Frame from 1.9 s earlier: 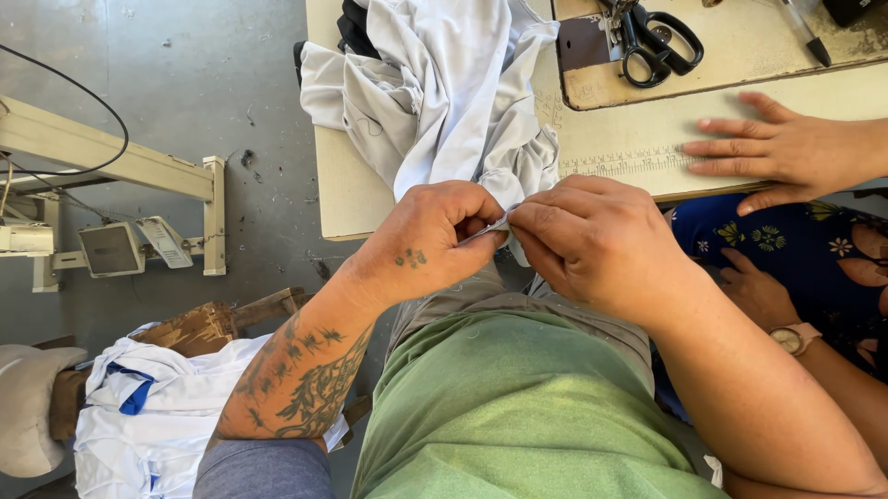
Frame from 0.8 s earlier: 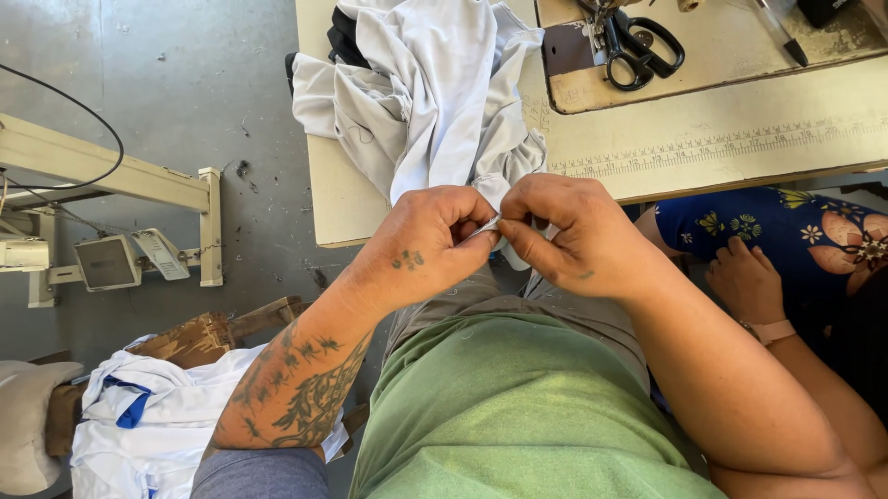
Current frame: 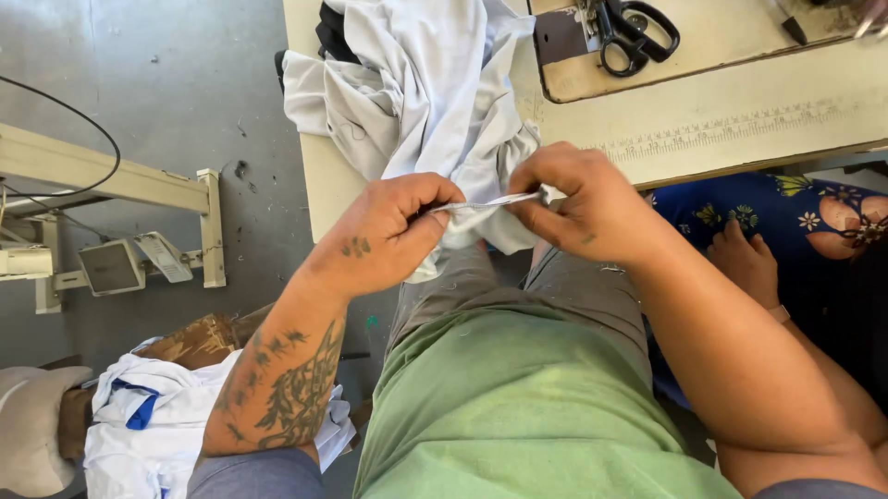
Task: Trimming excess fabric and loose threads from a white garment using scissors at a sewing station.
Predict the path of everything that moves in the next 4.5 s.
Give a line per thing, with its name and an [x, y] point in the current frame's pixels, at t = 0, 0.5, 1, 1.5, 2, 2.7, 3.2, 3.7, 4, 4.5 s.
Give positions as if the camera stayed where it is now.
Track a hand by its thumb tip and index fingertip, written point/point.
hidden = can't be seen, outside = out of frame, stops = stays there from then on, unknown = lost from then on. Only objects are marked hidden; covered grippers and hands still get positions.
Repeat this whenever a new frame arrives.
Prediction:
white garment with black cuffs: [423, 114] [424, 117] [430, 113] [432, 114] [431, 115] [436, 111] [436, 111] [438, 111] [435, 111] [448, 101]
left hand: [448, 224]/[467, 222] [466, 205]/[467, 215] [473, 209]/[459, 246] [477, 212]/[454, 255] [480, 211]/[463, 241] [466, 213]/[450, 246] [473, 214]/[454, 244] [474, 213]/[452, 248] [462, 217]/[436, 244] [426, 202]/[397, 232]
right hand: [514, 212]/[516, 203] [525, 215]/[537, 219] [515, 228]/[515, 214] [506, 226]/[516, 210] [505, 243]/[499, 239] [503, 229]/[497, 225] [523, 225]/[526, 227] [504, 240]/[520, 222] [525, 218]/[529, 234] [510, 228]/[507, 198]

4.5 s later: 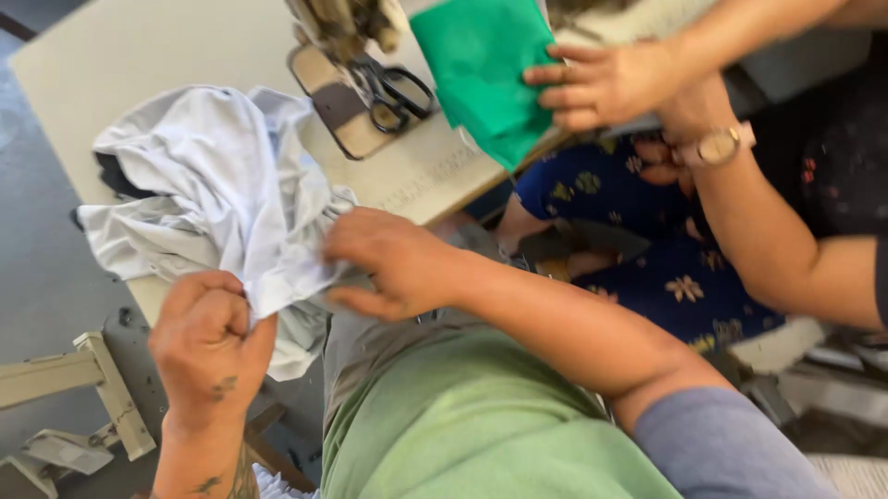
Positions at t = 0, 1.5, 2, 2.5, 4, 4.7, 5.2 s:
white garment with black cuffs: [225, 208] [194, 238] [213, 245] [227, 223] [212, 220] [132, 227] [198, 219]
black-handled scissors: [384, 89] [384, 89] [384, 89] [384, 89] [384, 89] [384, 89] [416, 91]
left hand: [253, 305]/[226, 350] [281, 282]/[305, 296] [259, 306]/[269, 317] [206, 285]/[209, 286] [366, 289]/[315, 268] [92, 233]/[110, 233] [238, 290]/[256, 298]
right hand: [332, 298]/[323, 270] [329, 265]/[339, 271] [373, 221]/[378, 217] [292, 246]/[305, 240] [332, 245]/[334, 253] [167, 158]/[213, 173] [405, 145]/[418, 126]

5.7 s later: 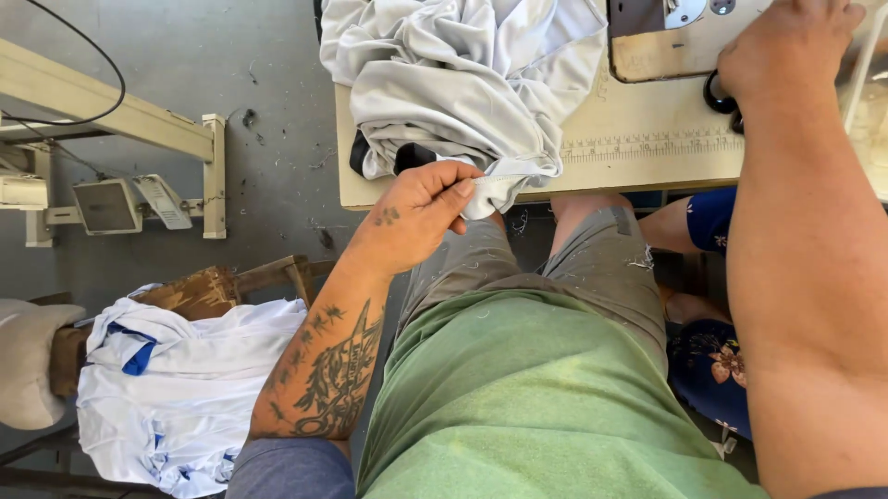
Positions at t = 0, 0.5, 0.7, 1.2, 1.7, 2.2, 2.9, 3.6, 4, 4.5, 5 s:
white garment with black cuffs: [461, 86] [456, 84] [464, 85] [463, 89] [480, 94] [487, 92] [488, 92] [492, 94] stops
black-handled scissors: [724, 91] [702, 175] [615, 218] [618, 230] [648, 267] [652, 274] [645, 272] [660, 276] [656, 270] [665, 272] [663, 266]
left hand: [472, 183]/[491, 184] [495, 202]/[500, 199] [502, 207]/[504, 200] [497, 192]/[485, 221] [526, 194]/[504, 235] [537, 198]/[519, 239] [542, 201]/[524, 242] [546, 205]/[527, 243] [558, 211]/[533, 248] stops
right hand: [749, 46]/outside [667, 152]/[676, 131] [560, 198]/[560, 163] [598, 199]/[579, 186] [594, 232]/[581, 245] [572, 241]/[582, 247] [570, 242]/[581, 240] [573, 239]/[586, 230] [582, 238]/[587, 236] stops

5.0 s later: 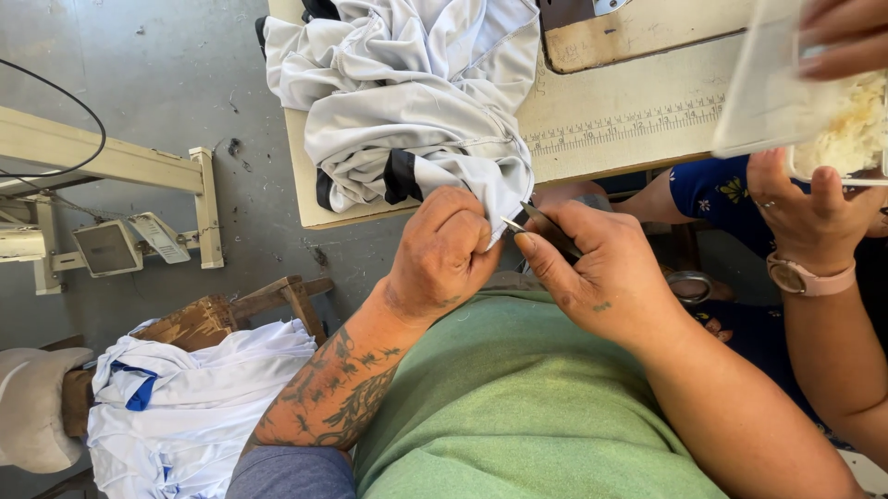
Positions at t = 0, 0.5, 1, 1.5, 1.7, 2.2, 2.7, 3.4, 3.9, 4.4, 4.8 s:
white garment with black cuffs: [411, 108] [411, 106] [410, 105] [421, 98] [412, 105] [412, 106] [410, 106] [413, 104] [410, 106] [413, 94] [395, 92]
black-handled scissors: [599, 256] [605, 261] [590, 261] [594, 255] [616, 261] [608, 266] [609, 258] [612, 263] [610, 253] [640, 229] [622, 153]
left hand: [489, 211]/[470, 252] [484, 210]/[464, 251] [483, 212]/[468, 253] [484, 215]/[467, 248] [488, 219]/[466, 246] [486, 215]/[465, 249] [490, 218]/[470, 249] [492, 218]/[465, 252] [489, 220]/[460, 252] [456, 211]/[434, 240] [438, 208]/[426, 225]
right hand: [522, 235]/[527, 237] [523, 244]/[528, 243] [518, 245]/[525, 237] [520, 240]/[520, 237] [538, 242]/[543, 228] [522, 251]/[544, 258] [534, 237]/[541, 240] [525, 247]/[539, 255] [537, 230]/[544, 230] [561, 182]/[572, 164] [544, 27]/outside

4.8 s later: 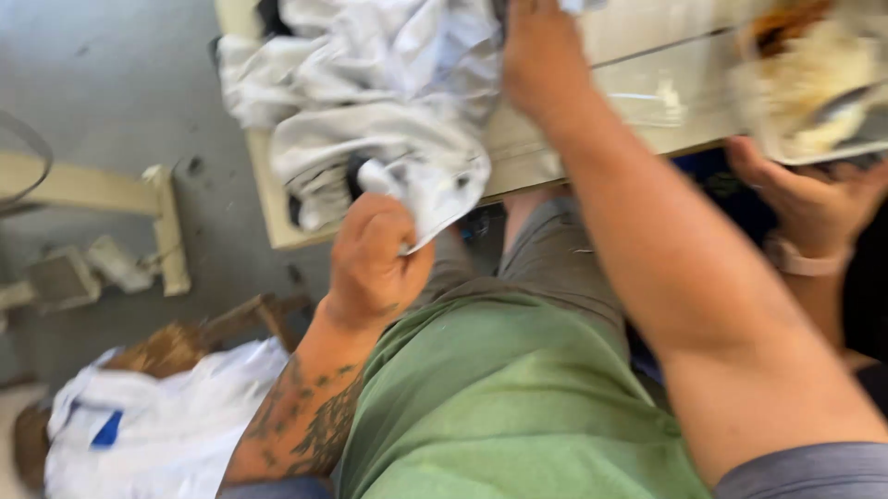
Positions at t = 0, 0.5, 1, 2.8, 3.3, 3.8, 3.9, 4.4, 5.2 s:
white garment with black cuffs: [372, 111] [353, 112] [349, 118] [351, 122] [419, 70] [352, 66] [351, 59] [389, 89] [364, 84]
black-handled scissors: [594, 160] [570, 77] stops
left hand: [420, 223]/[409, 240] [404, 218]/[391, 241] [424, 227]/[415, 244] [254, 75]/[254, 47] [390, 199]/[363, 149] outside [273, 34]/outside [246, 101]/[252, 100] [330, 185]/[317, 171]
right hand: [511, 41]/[519, 15] [465, 204]/[455, 190] [442, 232]/[461, 234] [454, 202]/[443, 208] [414, 157]/[421, 161] [455, 165]/[427, 141] [578, 181]/[571, 118] [691, 109]/[680, 119] [406, 178]/[411, 153]

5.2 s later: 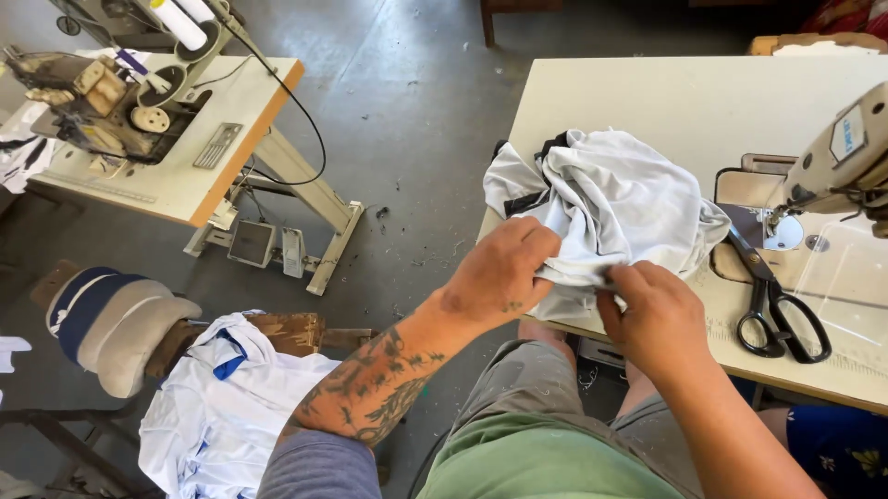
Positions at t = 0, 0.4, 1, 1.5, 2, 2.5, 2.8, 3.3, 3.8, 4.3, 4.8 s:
white garment with black cuffs: [610, 215] [611, 216] [600, 225] [612, 233] stops
left hand: [549, 267]/[550, 254] [547, 270]/[548, 266] [560, 293]/[547, 290] [558, 290]/[542, 300] [538, 281]/[517, 294] [608, 313]/[607, 308] [603, 305]/[600, 315] [606, 309]/[582, 325] stops
right hand: [598, 289]/[614, 273] [668, 294]/[675, 286] [683, 324]/[693, 330] [661, 330]/[677, 337] [661, 317]/[664, 321] [637, 323]/[641, 332] [639, 326]/[646, 325] [615, 325]/[636, 319] [617, 332]/[621, 316] [665, 322]/[661, 331] [642, 324]/[638, 323]

